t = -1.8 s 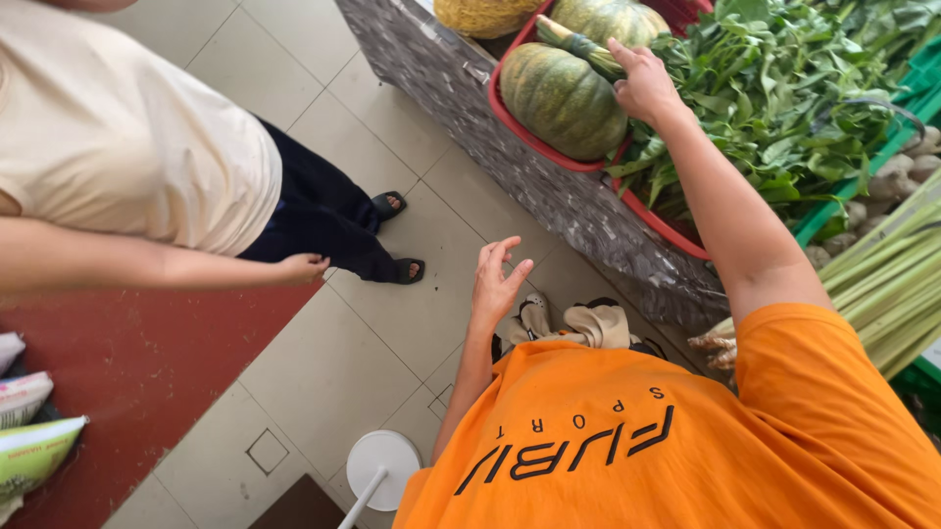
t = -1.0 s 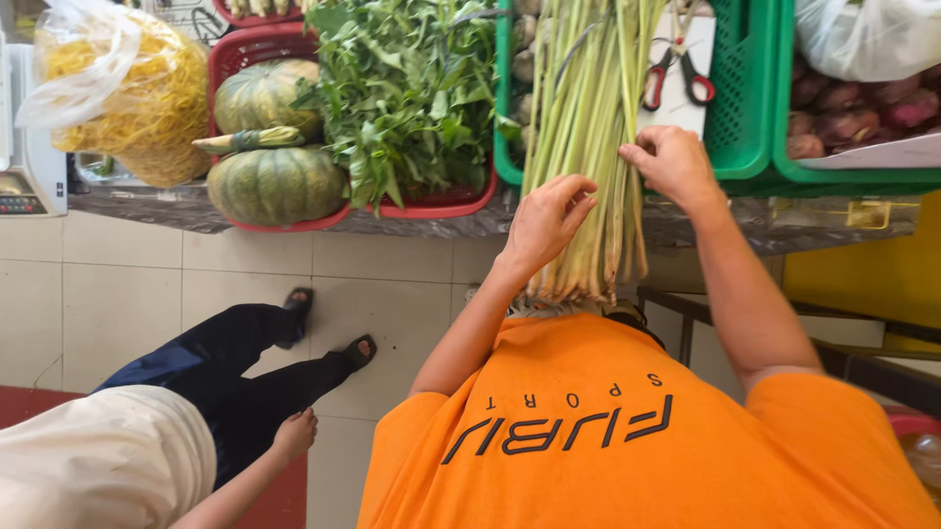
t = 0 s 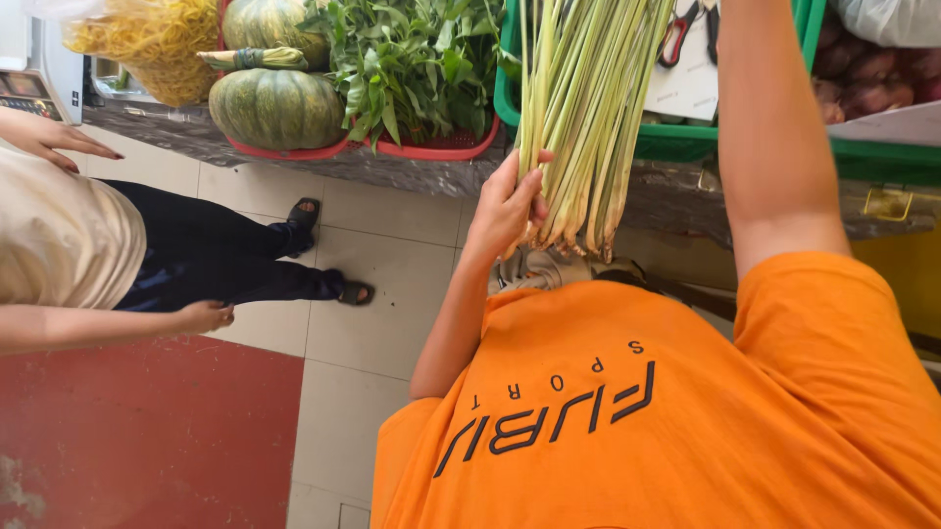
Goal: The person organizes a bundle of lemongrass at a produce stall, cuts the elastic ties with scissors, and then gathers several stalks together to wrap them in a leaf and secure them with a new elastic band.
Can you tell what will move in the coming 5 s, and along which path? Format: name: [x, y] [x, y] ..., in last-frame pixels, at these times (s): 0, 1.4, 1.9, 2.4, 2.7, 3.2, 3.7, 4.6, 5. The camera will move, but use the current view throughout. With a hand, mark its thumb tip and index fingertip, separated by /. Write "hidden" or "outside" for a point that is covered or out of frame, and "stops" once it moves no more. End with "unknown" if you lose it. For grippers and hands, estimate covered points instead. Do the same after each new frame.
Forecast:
lemongrass stalk bunch: [529, 110] hidden [355, 178] [348, 319] [345, 386] [370, 280] [453, 227] [380, 234] [361, 239]
left hand: [538, 172]/[547, 152] [541, 157]/[482, 102] [398, 247]/[371, 239] unknown

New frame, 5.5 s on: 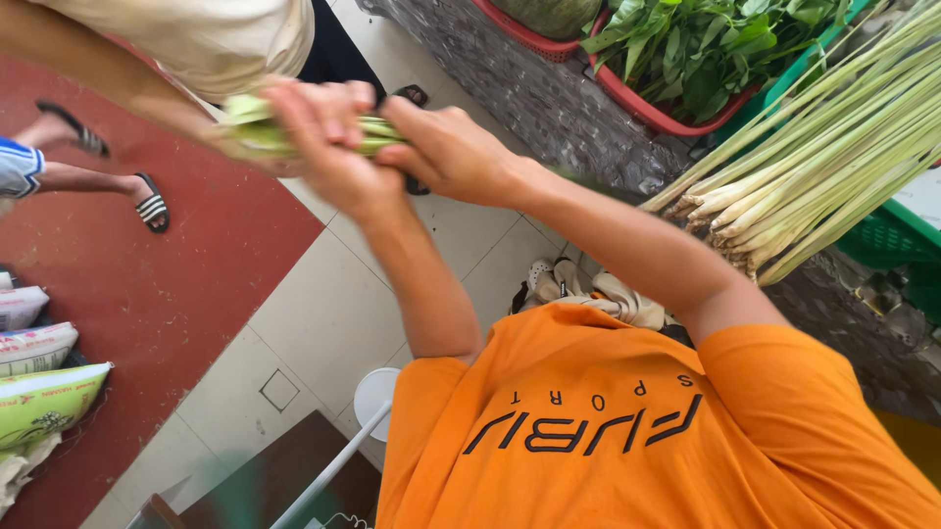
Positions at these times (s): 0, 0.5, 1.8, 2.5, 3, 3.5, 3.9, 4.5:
lemongrass stalk bunch: [316, 129] [356, 126] [716, 19] [702, 91] [802, 75] [788, 82] [743, 40] [759, 90]
left hand: [266, 99]/[289, 91] [452, 116]/outside outside [737, 91]/[752, 10] [818, 111]/[807, 97] [818, 55]/[830, 60] outside/[747, 2] [744, 129]/[772, 72]
right hand: [379, 157]/[396, 130] [438, 104]/[456, 90] [738, 47]/[767, 24] [741, 99]/[769, 86] [872, 48]/[891, 68] [811, 94]/[829, 74] [735, 104]/[774, 74] [765, 106]/[808, 65]

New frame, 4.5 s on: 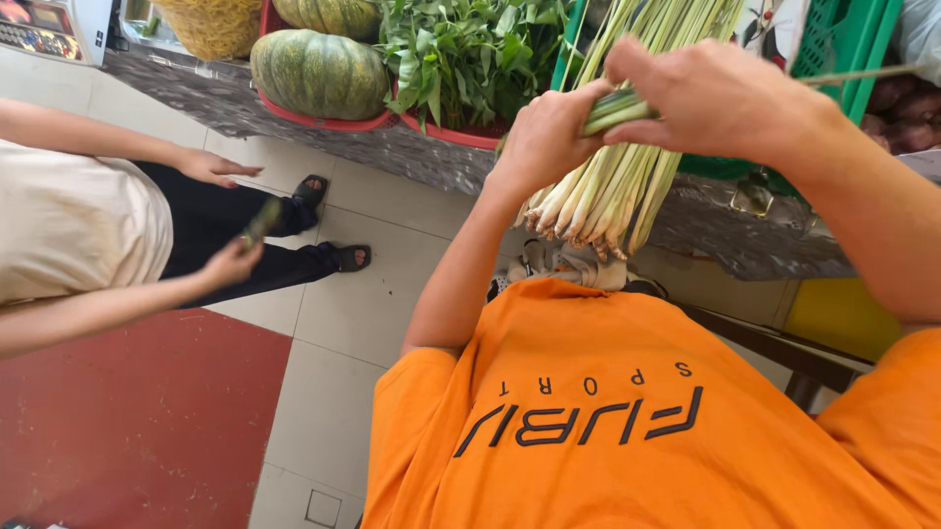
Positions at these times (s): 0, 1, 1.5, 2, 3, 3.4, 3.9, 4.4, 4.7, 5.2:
lemongrass stalk bunch: [606, 113] [575, 61] [604, 129] [595, 63] [652, 171] [585, 61] [655, 155] [606, 63] [617, 68] [667, 111]
left hand: [615, 140]/[613, 84] [577, 33]/[588, 44] [582, 133]/[574, 121] [594, 111]/[590, 99] [613, 169]/[610, 160] [595, 96]/[582, 83] [622, 197]/[582, 171] [621, 90]/[578, 38] [595, 110]/[560, 44] [662, 149]/[659, 46]
right hand: [611, 139]/[630, 89] [594, 102]/[622, 50] [616, 151]/[632, 107] [670, 80]/[654, 87] [657, 123]/[648, 132] [607, 101]/[601, 87] [625, 135]/[616, 138] [629, 52]/[598, 50] [595, 93]/[594, 75] [639, 150]/[633, 106]

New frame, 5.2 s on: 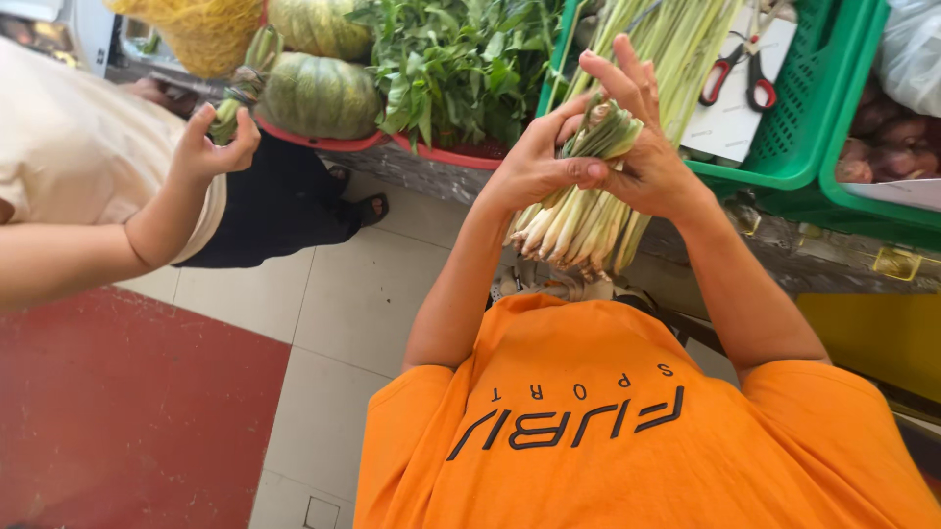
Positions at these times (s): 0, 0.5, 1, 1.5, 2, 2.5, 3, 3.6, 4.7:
lemongrass stalk bunch: [600, 135] [573, 112] [562, 113] [598, 117] [599, 101] [577, 92] [589, 139] [598, 89] [607, 196]
blue elastic band: hidden hidden hidden hidden [620, 96] [572, 151] [631, 169] [596, 110] [610, 198]
left hand: [595, 173]/[594, 70] [607, 95]/[596, 107] [595, 112]/[582, 110] [610, 137]/[598, 120] [619, 134]/[583, 65] [612, 134]/[594, 77] [591, 173]/[597, 114] [616, 120]/[598, 78] [629, 223]/[615, 182]
right hand: [573, 174]/[568, 130] [789, 64]/[787, 44] [751, 31]/[756, 36] outside [618, 131]/[636, 73] [585, 248]/[607, 253] [720, 162]/[697, 103] [607, 132]/[651, 93] [718, 188]/[669, 147]

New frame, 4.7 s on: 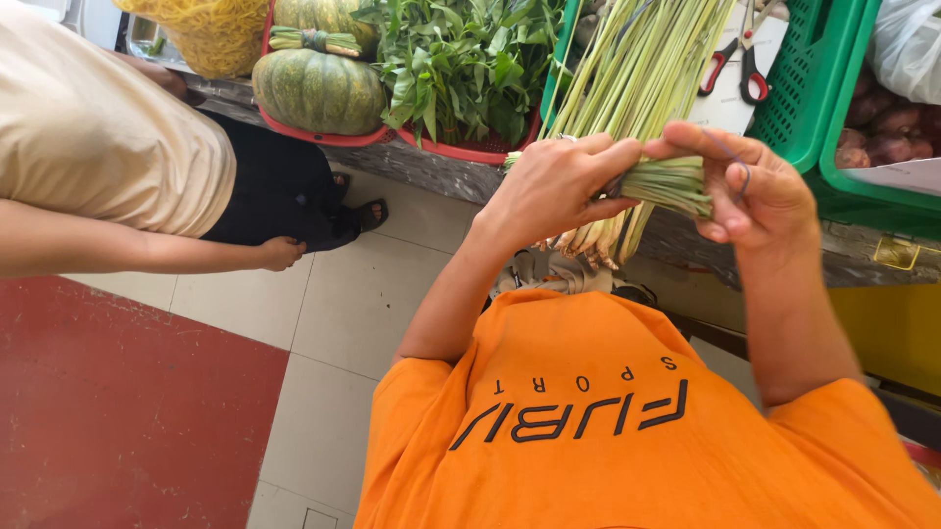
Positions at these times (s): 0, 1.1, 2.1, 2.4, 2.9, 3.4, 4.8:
lemongrass stalk bunch: [617, 176] [617, 96] [607, 156] [591, 147] [569, 152] [585, 145] outside
blue elastic band: [620, 179] [609, 101] [591, 150] [588, 148] [575, 161] [600, 145] hidden
left hand: [639, 204]/[626, 162] [630, 123]/[625, 70] [609, 190]/[609, 126] [597, 170]/[598, 118] [568, 168]/[581, 123] [577, 161]/[590, 126] [402, 167]/[376, 145]
right hand: [730, 166]/[680, 126] [623, 184]/[624, 178] [716, 167]/[689, 121] [700, 149]/[666, 121] [658, 155]/[629, 130] [620, 150]/[608, 127] outside

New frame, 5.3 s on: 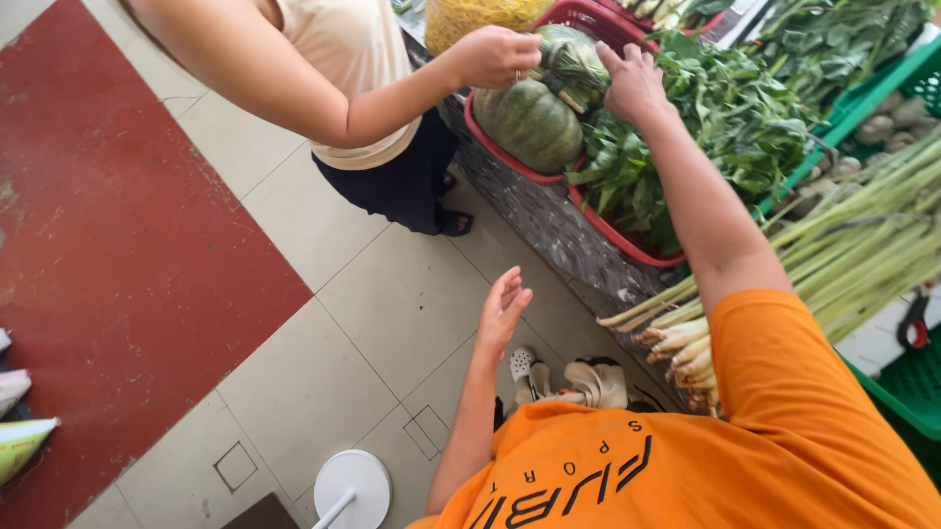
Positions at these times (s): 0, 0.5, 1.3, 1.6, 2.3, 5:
single lemongrass stalk: hidden hidden [860, 367] [837, 343] [835, 332] [835, 332]
left hand: [528, 294]/[517, 270] [716, 340]/[720, 318] [696, 403]/[700, 352] [702, 391]/[713, 348] [705, 384]/[724, 349] [785, 353]/[796, 365]
right hand: [618, 98]/[600, 50] [862, 243]/[874, 220] [875, 414]/[912, 407] [820, 404]/[859, 391] [759, 406]/[786, 377] outside

